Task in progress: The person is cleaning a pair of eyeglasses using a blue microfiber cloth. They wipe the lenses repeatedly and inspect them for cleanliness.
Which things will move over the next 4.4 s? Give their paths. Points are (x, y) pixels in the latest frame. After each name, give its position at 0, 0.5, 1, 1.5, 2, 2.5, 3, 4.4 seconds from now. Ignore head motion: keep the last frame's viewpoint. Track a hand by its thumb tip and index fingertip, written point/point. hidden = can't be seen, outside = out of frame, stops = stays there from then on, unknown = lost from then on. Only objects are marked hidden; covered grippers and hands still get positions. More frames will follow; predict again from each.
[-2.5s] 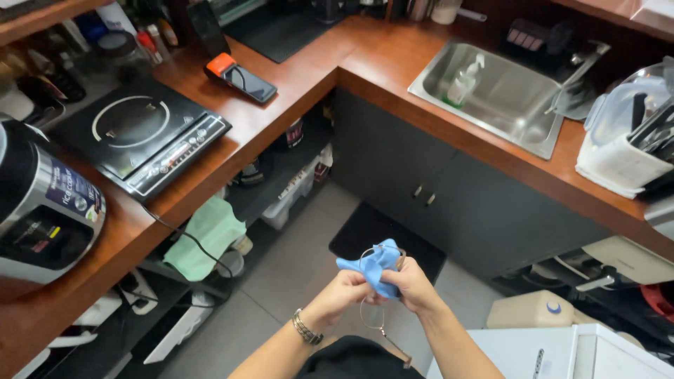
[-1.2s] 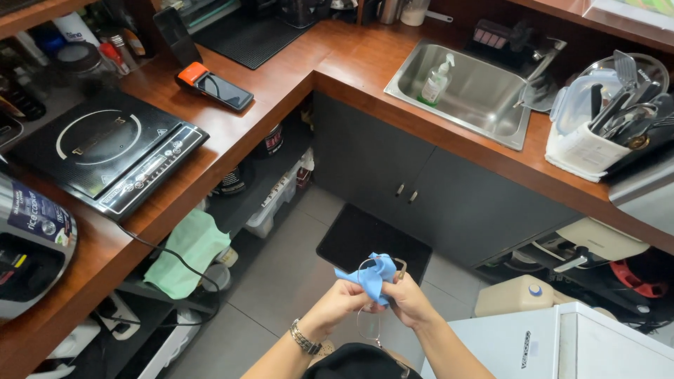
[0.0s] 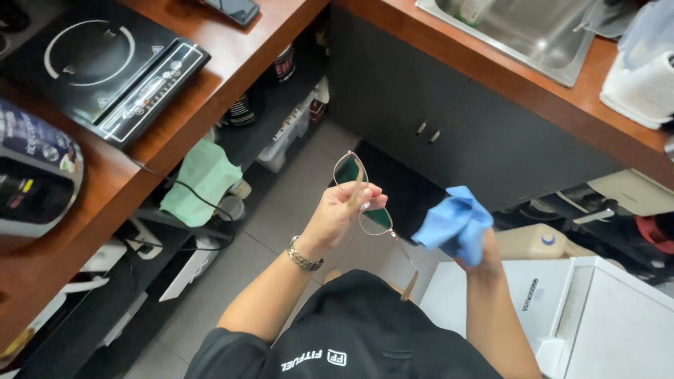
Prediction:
thin metal-framed eyeglasses: (363, 197) (365, 196) (394, 235) (415, 231) (408, 238) (401, 240) (402, 237) (396, 268)
blue microfiber cloth: (455, 224) (461, 222) (387, 214) (412, 214) (405, 237) (399, 236) (394, 228) (381, 246)
left hand: (371, 189)/(380, 190) (369, 190)/(380, 188) (399, 236)/(402, 234) (341, 272)/(327, 278) (294, 291)/(296, 294) (350, 277)/(337, 289) unknown
right hand: (447, 226)/(449, 198) (472, 220)/(462, 207) (384, 224)/(389, 229) (408, 206)/(396, 208) (401, 230)/(400, 236) (395, 230)/(397, 238) (393, 222)/(390, 227) (373, 231)/(363, 225)

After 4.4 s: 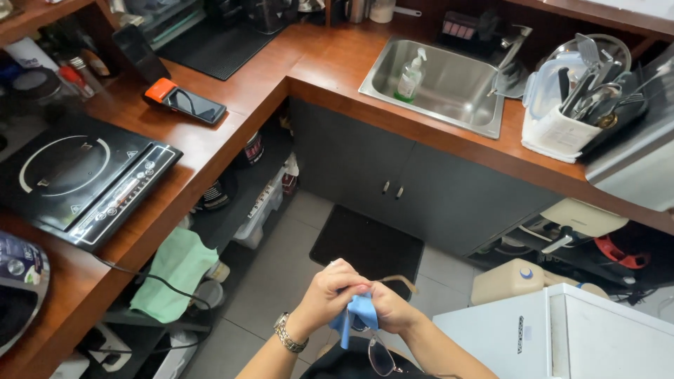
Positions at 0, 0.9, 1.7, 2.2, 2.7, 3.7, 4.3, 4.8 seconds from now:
thin metal-framed eyeglasses: (375, 337) (391, 318) (380, 311) (393, 328) (436, 331) (400, 250) (410, 244) (406, 252)
blue microfiber cloth: (358, 315) (367, 286) (374, 268) (387, 282) (449, 260) (591, 234) (421, 223) (430, 213)
left hand: (367, 287)/(371, 288) (348, 274)/(347, 264) (365, 284)/(371, 278) (381, 299)/(387, 296) (412, 295)/(416, 298) (374, 239)/(377, 247) (405, 244)/(407, 243) (395, 253)/(396, 257)
right hand: (348, 300)/(338, 296) (370, 288)/(370, 298) (369, 282)/(369, 278) (385, 298)/(377, 280) (457, 269)/(444, 256) (611, 240)/(593, 220) (418, 225)/(418, 219) (431, 204)/(426, 208)

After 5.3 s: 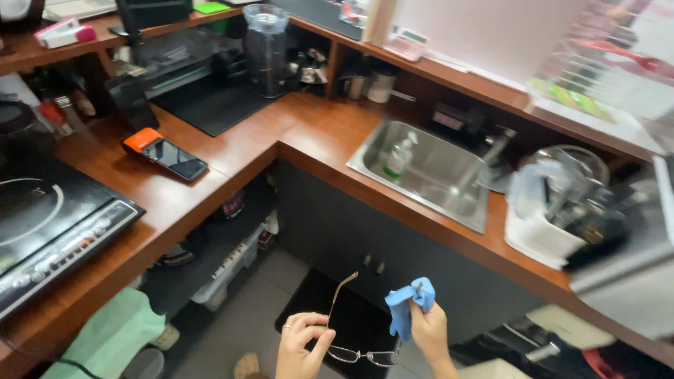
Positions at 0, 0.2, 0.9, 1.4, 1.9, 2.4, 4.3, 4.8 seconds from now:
thin metal-framed eyeglasses: (362, 355) (329, 315) (251, 193) (282, 139) (300, 132) (291, 91) (307, 114) (310, 118)
blue microfiber cloth: (408, 305) (351, 282) (274, 200) (306, 141) (321, 125) (305, 98) (336, 104) (352, 96)
left hand: (331, 332)/(325, 334) (288, 291)/(273, 267) (263, 195)/(265, 199) (297, 134)/(297, 139) (288, 108)/(291, 111) (298, 94)/(298, 88) (303, 102)/(305, 96) (304, 95)/(311, 99)
right hand: (410, 298)/(403, 305) (351, 278)/(345, 271) (272, 199)/(269, 197) (308, 137)/(305, 142) (329, 122)/(327, 117) (312, 92)/(314, 86) (339, 97)/(340, 107) unknown

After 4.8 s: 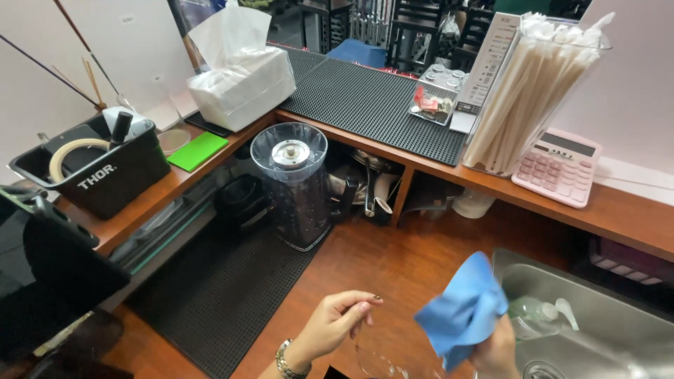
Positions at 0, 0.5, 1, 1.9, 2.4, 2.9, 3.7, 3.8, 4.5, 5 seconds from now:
thin metal-framed eyeglasses: (388, 364) (374, 278) (397, 281) (390, 281) (402, 299) (408, 318) (396, 308) (396, 301) (393, 310) (384, 309)
blue microfiber cloth: (466, 309) (505, 299) (415, 294) (442, 327) (410, 292) (418, 288) (407, 287) (406, 285) (403, 297) (395, 300)
left hand: (368, 303)/(382, 303) (345, 265)/(356, 255) (367, 282)/(379, 270) (368, 288)/(376, 276) (396, 331)/(411, 321) (390, 320)/(404, 310) (398, 299)/(399, 298) (396, 297)/(397, 295) (395, 307)/(392, 319) (382, 302)/(379, 312)

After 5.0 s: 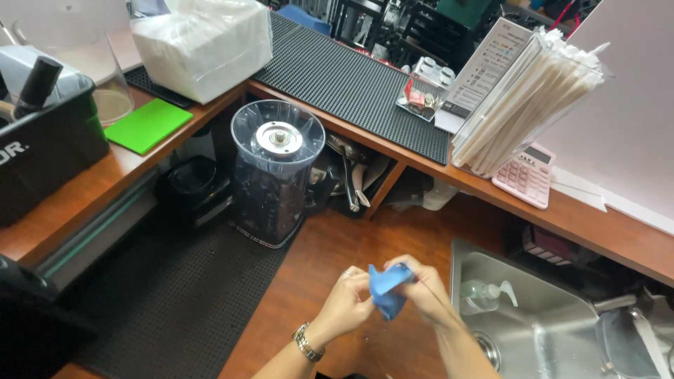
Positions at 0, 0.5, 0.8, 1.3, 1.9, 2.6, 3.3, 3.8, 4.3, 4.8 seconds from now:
thin metal-framed eyeglasses: (381, 299) (376, 305) (378, 301) (369, 299) (372, 307) (367, 302) (369, 291) (367, 297) (368, 283) (342, 251)
blue microfiber cloth: (389, 288) (385, 293) (392, 287) (382, 292) (390, 303) (378, 294) (383, 275) (380, 294) (389, 282) (393, 268)
left hand: (382, 293)/(380, 304) (380, 297)/(370, 307) (386, 294)/(375, 307) (378, 292)/(368, 300) (377, 301)/(374, 307) (372, 297)/(363, 304) (372, 287)/(369, 298) (375, 290)/(365, 300) (366, 280)/(363, 288) (339, 250)/(340, 255)
right hand: (392, 283)/(389, 274) (383, 296)/(378, 285) (395, 278)/(388, 269) (384, 291)/(374, 276) (392, 306)/(384, 296) (373, 294)/(370, 293) (384, 261)/(381, 262) (374, 291)/(381, 294) (390, 274)/(381, 268) (408, 268)/(408, 253)

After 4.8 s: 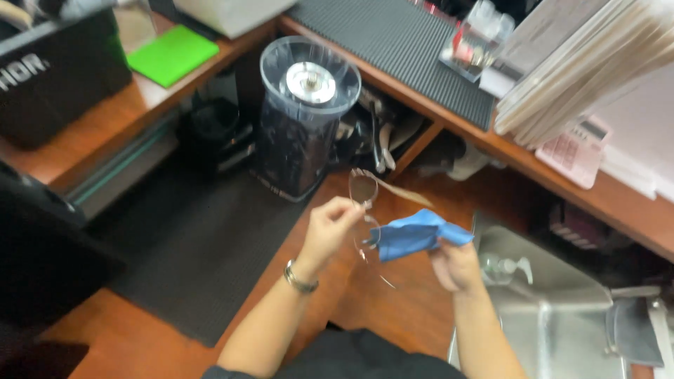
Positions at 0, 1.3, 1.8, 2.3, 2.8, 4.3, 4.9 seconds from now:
thin metal-framed eyeglasses: (366, 212) (389, 233) (387, 231) (385, 247) (388, 251) (374, 220) (376, 221)
blue microfiber cloth: (417, 234) (381, 208) (392, 201) (394, 230) (404, 235) (468, 236) (440, 238)
left hand: (364, 210)/(364, 215) (392, 225)/(392, 223) (387, 227)/(384, 229) (386, 242)/(383, 240) (392, 248)/(387, 252) (370, 216)/(374, 218) (373, 216)/(375, 222)
right hand: (432, 235)/(434, 221) (398, 205)/(398, 191) (393, 207)/(393, 212) (390, 235)/(397, 236) (399, 243)/(392, 230) (494, 223)/(468, 222) (462, 227)/(449, 226)

